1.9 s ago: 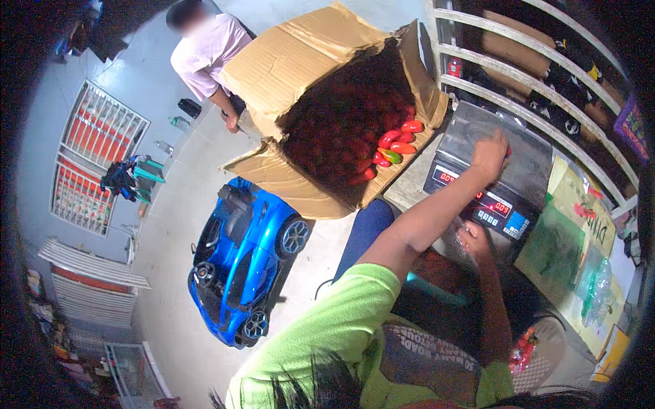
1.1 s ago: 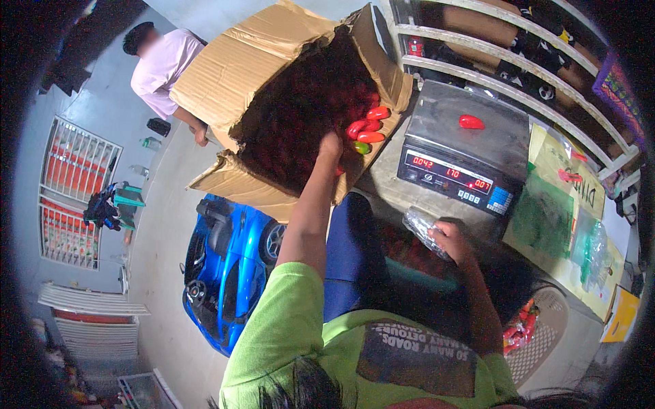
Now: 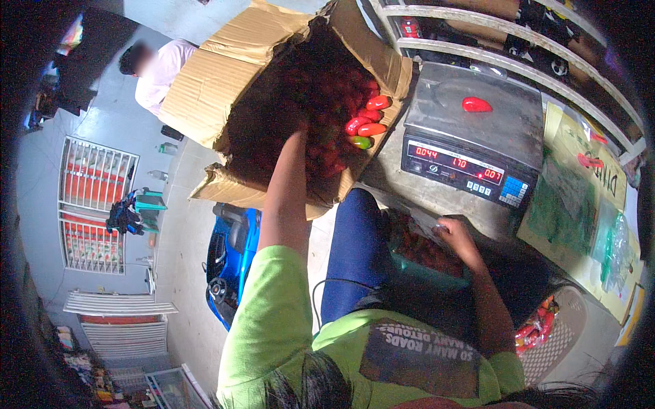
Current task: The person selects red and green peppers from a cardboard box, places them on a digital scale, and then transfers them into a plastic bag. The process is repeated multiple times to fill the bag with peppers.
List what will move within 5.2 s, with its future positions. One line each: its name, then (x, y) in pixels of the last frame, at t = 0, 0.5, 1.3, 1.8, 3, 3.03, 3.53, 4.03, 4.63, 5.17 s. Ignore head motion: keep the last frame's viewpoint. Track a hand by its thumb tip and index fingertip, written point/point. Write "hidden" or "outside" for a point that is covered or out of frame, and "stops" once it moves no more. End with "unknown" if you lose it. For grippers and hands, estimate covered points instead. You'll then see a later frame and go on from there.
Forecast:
clear plastic bag: (427, 224) (419, 219) (467, 252) (440, 255) (436, 260) (436, 260) (444, 270) (432, 265) (434, 260) (437, 258)
orange-red pepper with stem: hidden hidden (423, 127) (437, 120) (455, 107) stops
left hand: (320, 119)/(316, 121) (316, 118)/(309, 117) (432, 135)/(420, 115) (441, 129)/(433, 110) (458, 102)/(441, 99) (457, 103)/(442, 98) (411, 235)/(412, 233) (411, 234)/(411, 231) (413, 237)/(414, 232) (422, 246)/(426, 239)
right hand: (434, 229)/(438, 229) (430, 229)/(433, 225) (462, 246)/(468, 250) (435, 250)/(434, 249) (429, 239)/(429, 237) (429, 238)/(428, 237) (430, 250)/(430, 251) (431, 256)/(429, 236) (436, 263)/(434, 258) (427, 241)/(428, 229)

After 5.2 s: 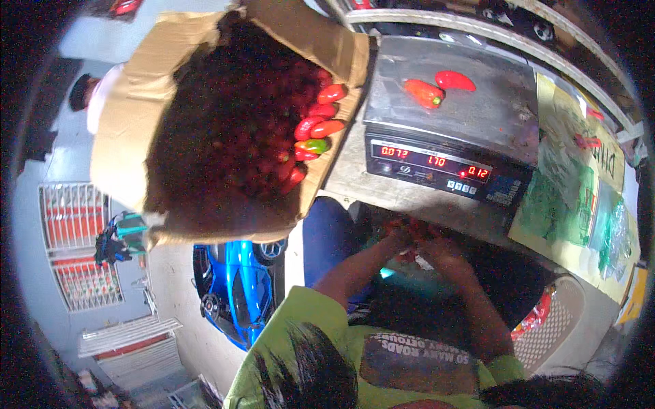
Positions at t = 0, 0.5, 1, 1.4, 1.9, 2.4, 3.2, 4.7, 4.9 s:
small yellow-green pepper: hidden (383, 225) (380, 171) hidden hidden hidden hidden hidden hidden
left hand: (406, 237)/(409, 228) (381, 236)/(395, 207) (400, 179)/(383, 141) (484, 102)/(495, 83) (480, 100)/(486, 85) (300, 90)/(302, 74) (256, 126)/(258, 128) (505, 123)/(494, 105) (503, 117)/(492, 100)
right hand: (409, 245)/(408, 230) (414, 249)/(414, 248) (409, 250)/(412, 249) (411, 249)/(414, 248) (404, 247)/(405, 246) (407, 250)/(411, 248) (411, 255)/(411, 253) (409, 247)/(412, 246) (411, 248)/(414, 247)

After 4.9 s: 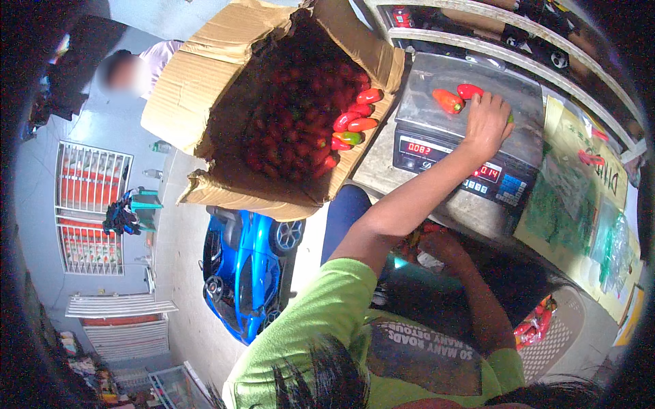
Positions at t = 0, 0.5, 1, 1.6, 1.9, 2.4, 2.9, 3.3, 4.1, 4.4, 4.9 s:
green pepper: (509, 120) (503, 116) (497, 112) (488, 114) stops
slim orange pepper: (361, 125) (361, 125) (361, 125) (361, 125) (361, 125) (361, 125) (360, 115) (359, 108) (366, 94) stops
left hand: (513, 128)/(504, 112) (507, 119)/(502, 103) (502, 136)/(507, 117) (366, 129)/(354, 108) (364, 129)/(355, 110) (357, 128)/(359, 116) (351, 126)/(354, 116) (343, 118)/(338, 107) (357, 96)/(347, 86) (359, 100)/(355, 85) (372, 120)/(368, 101)

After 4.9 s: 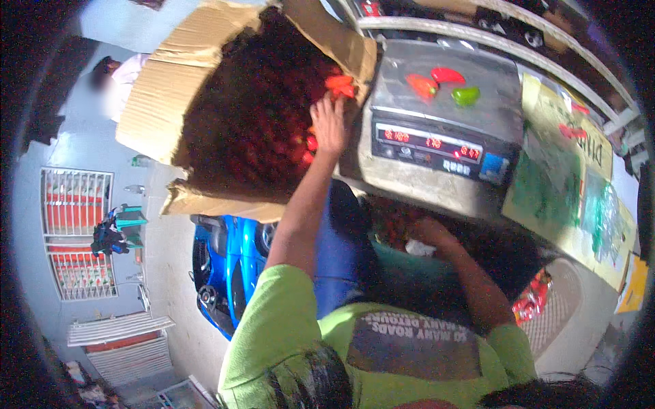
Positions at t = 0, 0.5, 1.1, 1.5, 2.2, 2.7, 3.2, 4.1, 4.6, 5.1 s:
tapered red pepper: hidden hidden hidden (353, 82) (416, 63) stops
left hand: (345, 113)/(339, 95) (338, 112)/(330, 98) (295, 102)/(286, 108) (354, 89)/(341, 79) (374, 83)/(371, 76) (285, 114)/(276, 116) (284, 95)/(278, 97) (285, 100)/(280, 100) (285, 123)/(283, 119) (290, 118)/(287, 111)

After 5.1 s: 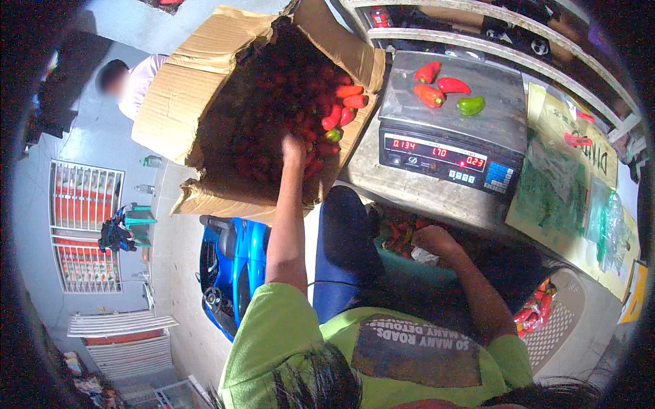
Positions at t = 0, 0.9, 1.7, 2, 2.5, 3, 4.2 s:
left hand: (303, 123)/(301, 117) (349, 116)/(346, 106) (347, 139)/(339, 125) (346, 143)/(339, 131) (348, 150)/(343, 131) stops

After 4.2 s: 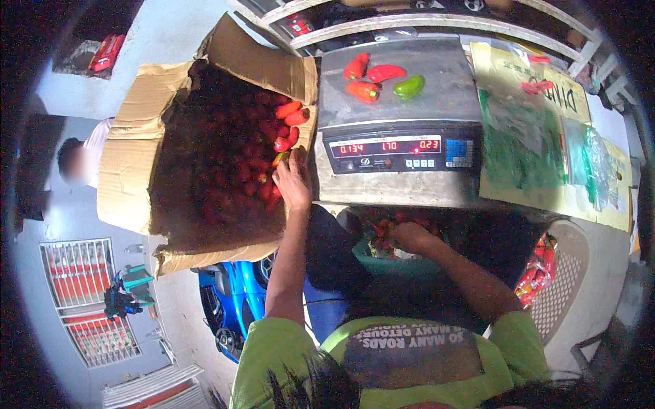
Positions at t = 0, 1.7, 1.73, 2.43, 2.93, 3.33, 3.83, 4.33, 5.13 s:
clear plastic bag: (404, 253) (400, 253) (399, 253) (402, 254) (402, 252) (404, 251) (404, 252) (418, 247) (497, 211)
slim orange pepper: (288, 108) (288, 108) (288, 108) (281, 110) (276, 112) (254, 129) (234, 144) hidden hidden
left hand: (303, 165)/(294, 149) (302, 138)/(302, 121) (300, 137)/(301, 120) (277, 116)/(274, 101) (276, 122)/(266, 112) (260, 138)/(245, 135) (250, 152)/(247, 159) (327, 215)/(326, 209) (325, 218)/(323, 216)
right hand: (392, 244)/(396, 244) (384, 243)/(382, 233) (384, 243)/(382, 233) (387, 241)/(389, 240) (389, 241)/(391, 240) (394, 242)/(396, 242) (391, 243)/(395, 244) (412, 240)/(413, 238) (510, 218)/(513, 217)

